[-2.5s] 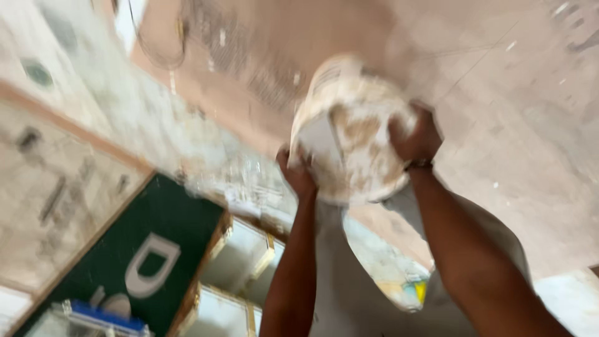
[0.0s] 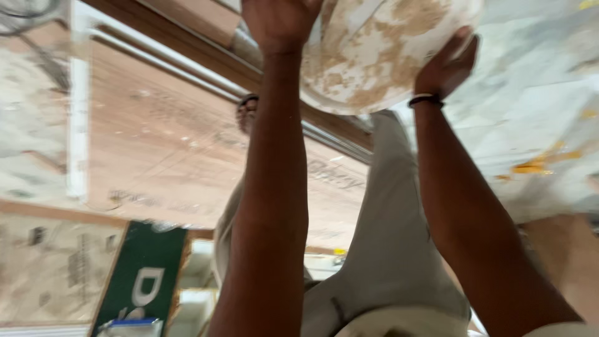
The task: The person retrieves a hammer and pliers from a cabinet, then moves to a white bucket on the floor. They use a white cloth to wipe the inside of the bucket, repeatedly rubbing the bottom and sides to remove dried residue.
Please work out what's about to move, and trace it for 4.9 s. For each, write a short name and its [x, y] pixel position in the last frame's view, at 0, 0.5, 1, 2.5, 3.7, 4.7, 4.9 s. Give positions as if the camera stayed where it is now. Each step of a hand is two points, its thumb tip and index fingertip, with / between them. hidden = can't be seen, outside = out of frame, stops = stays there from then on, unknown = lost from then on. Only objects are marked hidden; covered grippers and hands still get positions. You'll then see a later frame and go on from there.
white lidded bucket with brown residue: [384, 42] [419, 1] [380, 9] [358, 6] [390, 21] outside outside
flat white sheet piece: [360, 13] outside outside outside outside outside outside
right hand: [462, 34]/[477, 34] [479, 20]/[495, 18] outside outside outside outside outside

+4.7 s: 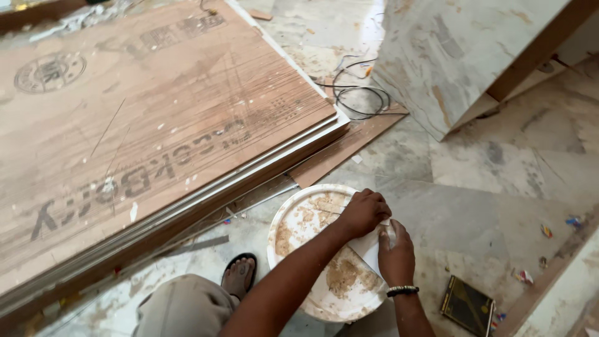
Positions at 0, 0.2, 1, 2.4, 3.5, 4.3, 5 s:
white lidded bucket with brown residue: [329, 253] [329, 253] [329, 253] [342, 244] stops
flat white sheet piece: [368, 248] [367, 250] [364, 251] [367, 229] [384, 274] hidden hidden
left hand: [386, 218]/[387, 216] [385, 218]/[387, 217] [382, 212]/[384, 211] [311, 176]/[305, 181] [312, 179]/[305, 181] [311, 180]/[305, 180] [314, 185]/[303, 180]
right hand: [384, 232]/[393, 219] [382, 233]/[393, 221] [382, 231]/[390, 220] [335, 249]/[345, 246] [377, 243]/[386, 231] [386, 263]/[392, 251] [336, 240]/[339, 237]

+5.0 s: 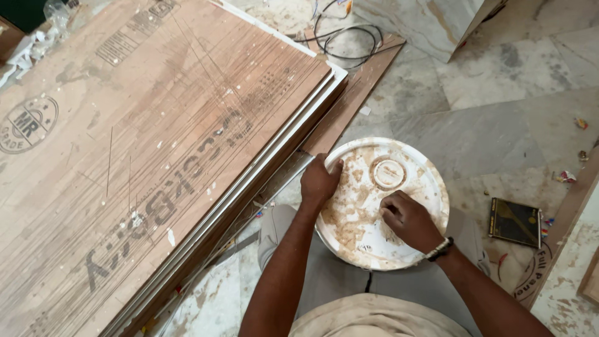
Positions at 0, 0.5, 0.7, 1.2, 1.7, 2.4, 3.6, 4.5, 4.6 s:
left hand: [342, 162]/[328, 159] [343, 160]/[330, 158] [342, 160]/[330, 159] [343, 159]/[331, 158] [343, 159]/[330, 159] [349, 167]/[327, 159] [371, 225]/[372, 216] stops
right hand: [383, 211]/[385, 206] [467, 201]/[472, 185] [400, 235]/[402, 219] [384, 233]/[392, 220] [373, 222]/[376, 220] [372, 218]/[378, 214] [409, 175]/[416, 170] [412, 179]/[418, 175] [414, 179]/[419, 175]

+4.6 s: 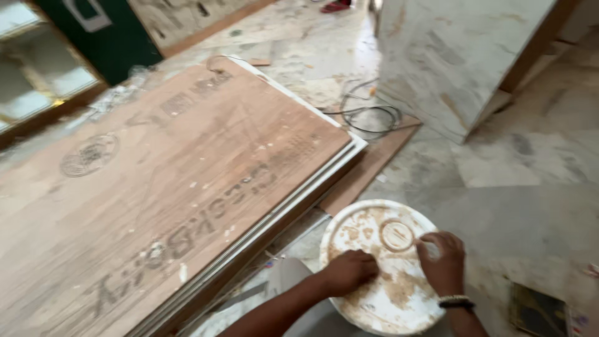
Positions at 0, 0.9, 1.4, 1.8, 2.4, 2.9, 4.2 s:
left hand: [373, 279]/[373, 276] [334, 275]/[333, 274] [354, 296]/[352, 275] [351, 288]/[350, 281] [357, 300]/[346, 281] [351, 324]/[348, 294] outside

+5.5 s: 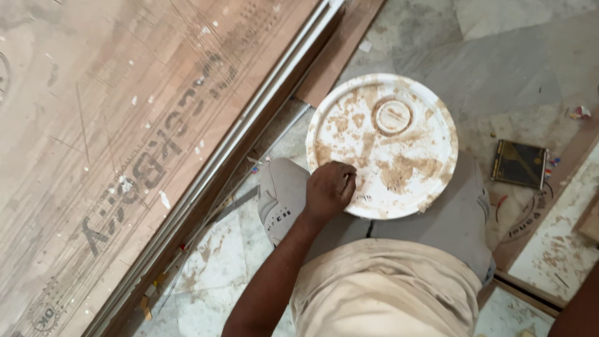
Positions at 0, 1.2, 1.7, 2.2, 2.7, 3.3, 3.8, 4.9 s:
white lidded bucket with brown residue: [382, 147] [381, 151] [390, 157] [382, 152] stops
left hand: [353, 178]/[351, 172] [375, 227]/[358, 207] [410, 227]/[396, 214] [402, 286]/[407, 238] [391, 294]/[394, 234] [389, 253]/[392, 206] [370, 186]/[365, 167] [369, 177]/[367, 174]
right hand: [554, 216]/[562, 215] [366, 96]/[379, 86] [352, 109]/[359, 109] [406, 99]/[422, 81] stops

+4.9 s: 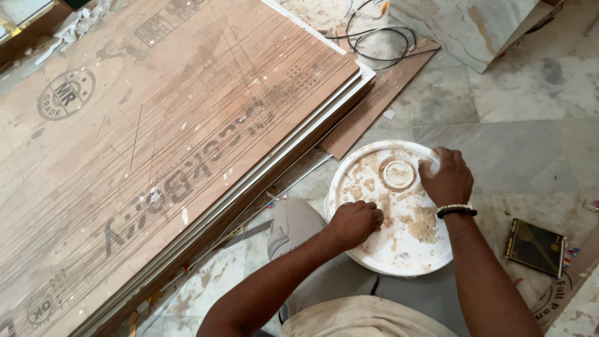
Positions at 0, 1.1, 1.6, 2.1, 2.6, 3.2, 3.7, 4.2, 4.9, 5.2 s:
left hand: [378, 228]/[376, 224] [362, 232]/[373, 226] [364, 233]/[365, 231] [371, 230]/[368, 226] [349, 223]/[345, 221] [359, 208]/[355, 206] [333, 176]/[323, 165] [346, 177]/[340, 173] [349, 184]/[338, 175] [350, 183]/[338, 173]
right hand: [421, 162]/[436, 150] [425, 169]/[437, 155] [424, 168]/[437, 154] [425, 169]/[437, 155] [424, 170]/[438, 152] [351, 230]/[363, 236] [373, 186]/[365, 197] [578, 177]/[558, 174] [409, 227]/[411, 222] [417, 228]/[416, 219]

